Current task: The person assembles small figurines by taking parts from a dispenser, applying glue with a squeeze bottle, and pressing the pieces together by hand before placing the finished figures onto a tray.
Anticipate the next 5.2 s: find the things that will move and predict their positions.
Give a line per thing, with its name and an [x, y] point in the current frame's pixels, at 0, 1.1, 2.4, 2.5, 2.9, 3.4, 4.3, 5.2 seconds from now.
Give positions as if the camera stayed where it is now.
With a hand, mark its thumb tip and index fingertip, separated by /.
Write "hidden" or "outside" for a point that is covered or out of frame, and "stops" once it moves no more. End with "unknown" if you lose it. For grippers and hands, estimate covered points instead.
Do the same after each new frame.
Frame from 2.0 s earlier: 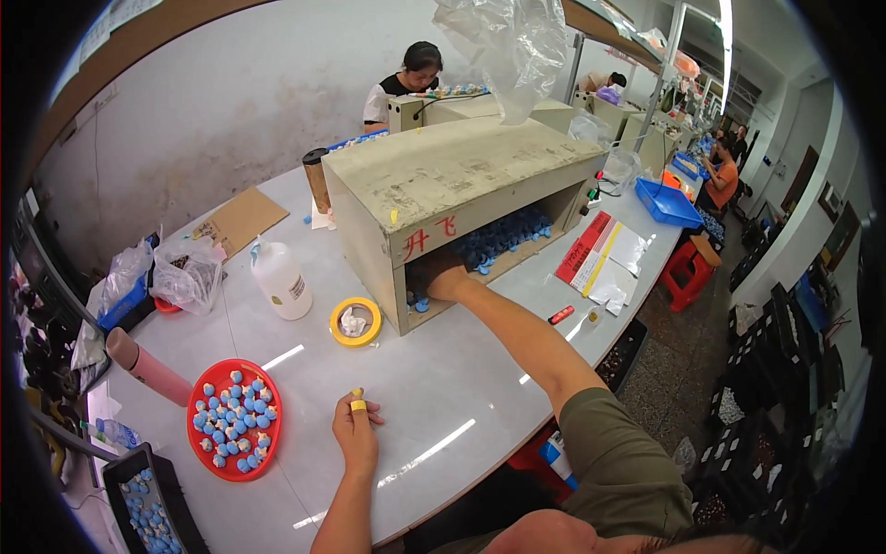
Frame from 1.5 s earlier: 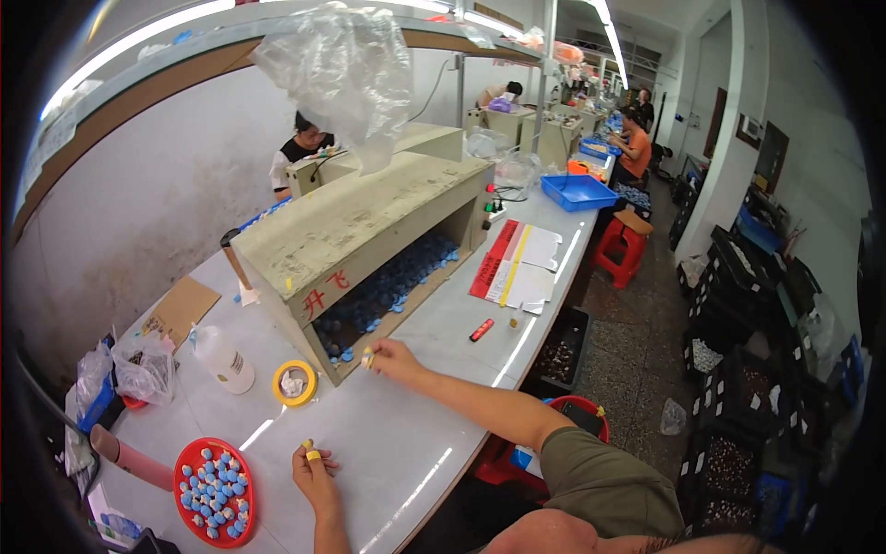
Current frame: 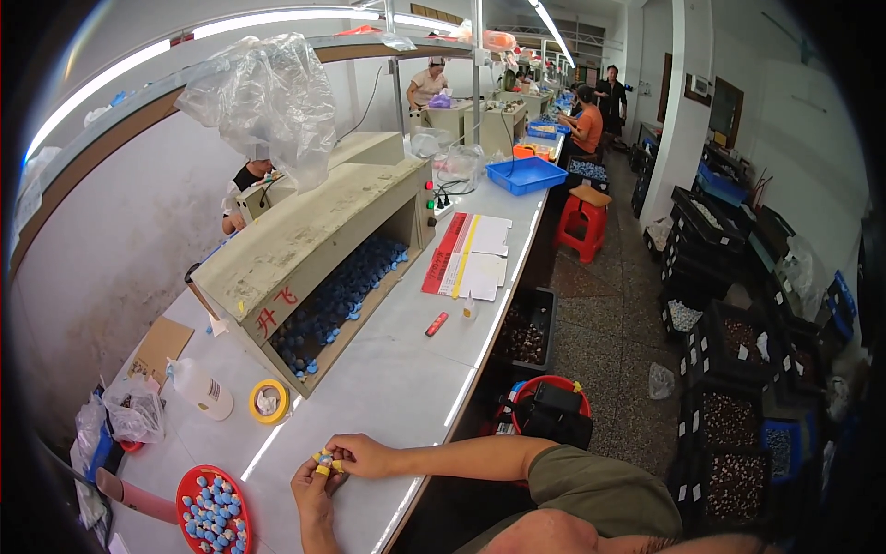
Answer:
small blue and white figurine: [325, 458] [325, 463] [330, 465] [332, 465] [331, 466] [330, 469] [332, 466] [348, 464]
small translucent glue squeeze bottle: [468, 310] [468, 310] [474, 309] [460, 313] [353, 421] [343, 439] [351, 442] [357, 454]
left hand: [324, 461]/[326, 455] [325, 463]/[323, 457] [328, 465]/[329, 458] [330, 466]/[331, 460] [329, 465]/[331, 457] [329, 471]/[329, 462] [329, 469]/[332, 460] [347, 467]/[348, 457]
right hand: [340, 463]/[330, 452] [362, 442]/[353, 430] [467, 310]/[478, 303] [452, 319]/[462, 311] [355, 424]/[351, 408] [343, 447]/[333, 429] [349, 451]/[341, 435] [359, 452]/[355, 443]

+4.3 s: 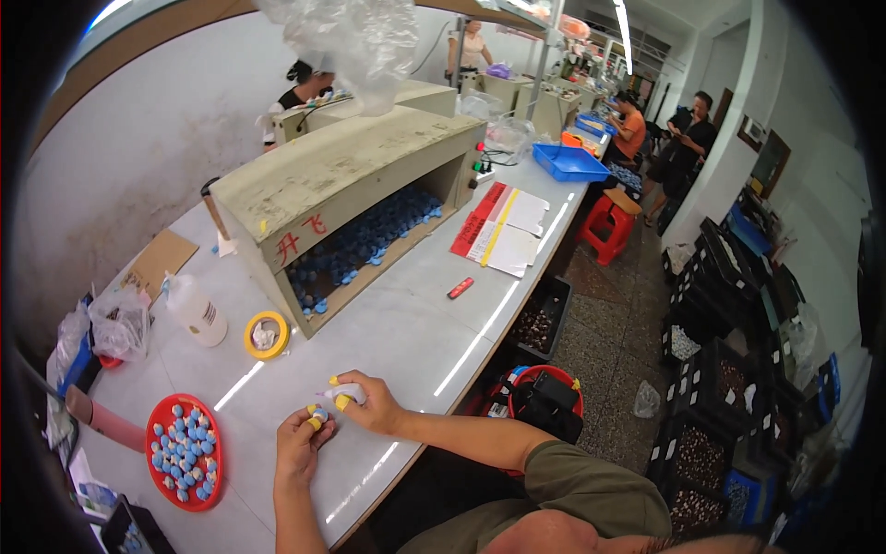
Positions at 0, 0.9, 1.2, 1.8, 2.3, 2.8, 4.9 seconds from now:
small blue and white figurine: [320, 414] [338, 416] [337, 417] [333, 415] [334, 416] [334, 417] [324, 421]
small translucent glue squeeze bottle: [349, 393] [347, 410] [345, 409] [343, 419] [341, 420] [342, 420] [495, 274]
left hand: [317, 417]/[321, 408] [336, 419]/[339, 408] [336, 420]/[338, 408] [330, 416]/[332, 408] [330, 417]/[332, 408] [330, 417]/[333, 408] [325, 421]/[323, 413]
right hand: [343, 401]/[337, 383] [355, 405]/[351, 395] [352, 408]/[347, 396] [350, 416]/[348, 405] [348, 417]/[347, 406] [348, 417]/[346, 406] [390, 262]/[385, 253]

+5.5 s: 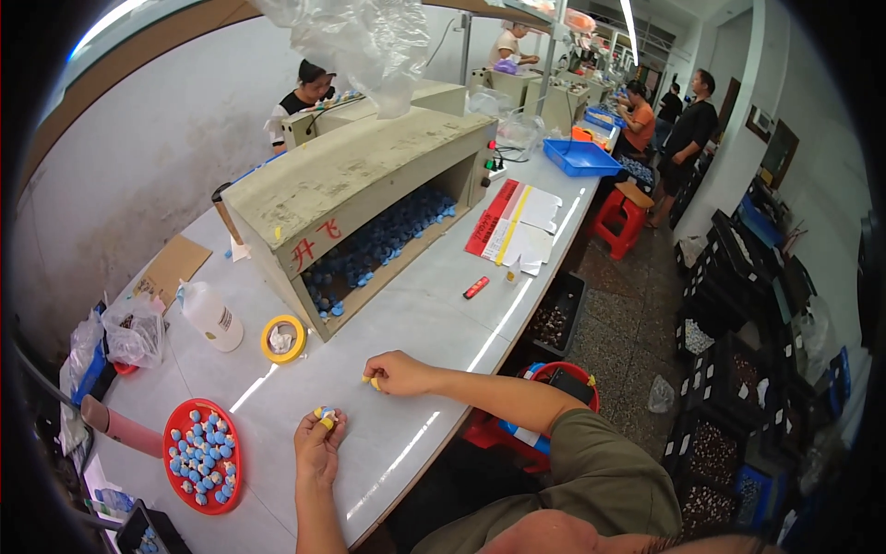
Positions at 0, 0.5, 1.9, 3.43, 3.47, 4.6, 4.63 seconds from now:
small blue and white figurine: [328, 415] [329, 415] [348, 403] [349, 412] [348, 412] hidden hidden
small blue figurine cap piece: [374, 381] [378, 382] [353, 396] [350, 406] [350, 406] hidden hidden
left hand: [330, 416]/[328, 410] [330, 414]/[328, 409] [339, 411]/[341, 403] [346, 410]/[345, 404] [346, 411]/[345, 405] [329, 414]/[336, 415] [330, 415]/[336, 416]
right hand: [378, 378]/[370, 377] [382, 384]/[373, 379] [357, 405]/[348, 393] [364, 404]/[352, 398] [364, 405]/[352, 399] [341, 405]/[345, 407] [342, 405]/[345, 407]

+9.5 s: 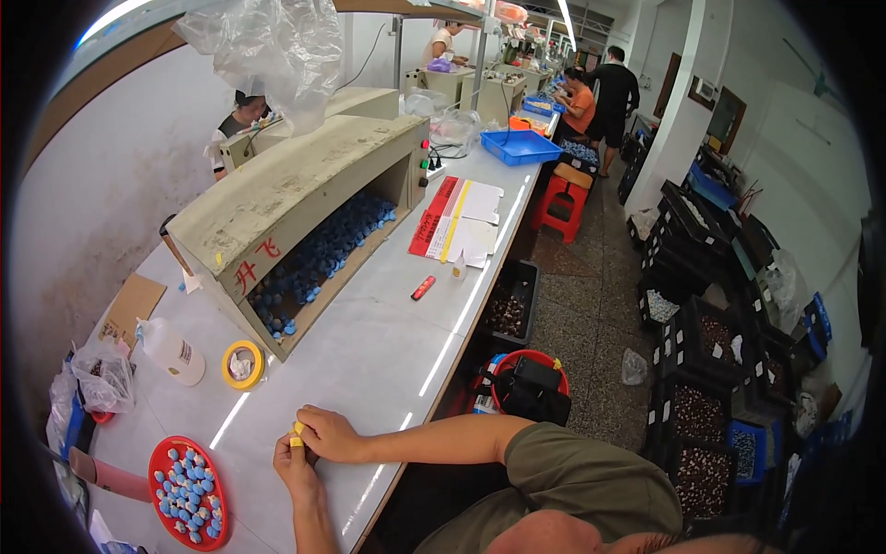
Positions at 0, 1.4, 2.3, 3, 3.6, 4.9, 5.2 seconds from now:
small blue and white figurine: hidden [273, 436] [308, 431] [311, 422] [295, 430] [265, 428] [264, 435]
small blue figurine cap piece: hidden [275, 432] [308, 428] [312, 419] [298, 427] [267, 426] [266, 433]
left hand: [293, 434]/[300, 432] [268, 438]/[270, 433] [309, 433]/[306, 427] [309, 425]/[307, 420] [292, 433]/[293, 429] [270, 434]/[275, 431] [264, 439]/[272, 428]
right hand: [303, 426]/[307, 424] [281, 427]/[275, 421] [318, 423]/[311, 423] [319, 414]/[314, 413] [306, 427]/[299, 423] [288, 415]/[280, 409] [287, 425]/[279, 416]

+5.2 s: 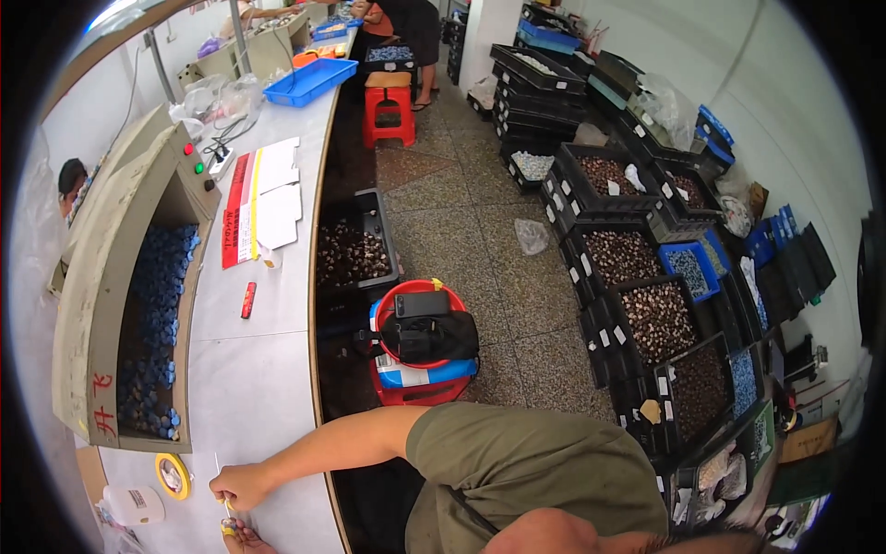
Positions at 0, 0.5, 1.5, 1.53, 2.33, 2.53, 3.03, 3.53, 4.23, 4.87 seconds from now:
small blue and white figurine: [230, 525] outside hidden hidden hidden hidden hidden hidden hidden hidden
small blue figurine cap piece: [230, 522] outside hidden hidden hidden hidden hidden hidden hidden hidden
left hand: [232, 528]/[231, 515] outside [231, 549]/[208, 550] [231, 536]/[208, 536] [240, 522]/[223, 518] stops
right hand: [236, 505]/[226, 502] [243, 483]/[236, 479] [241, 494]/[234, 489] stops

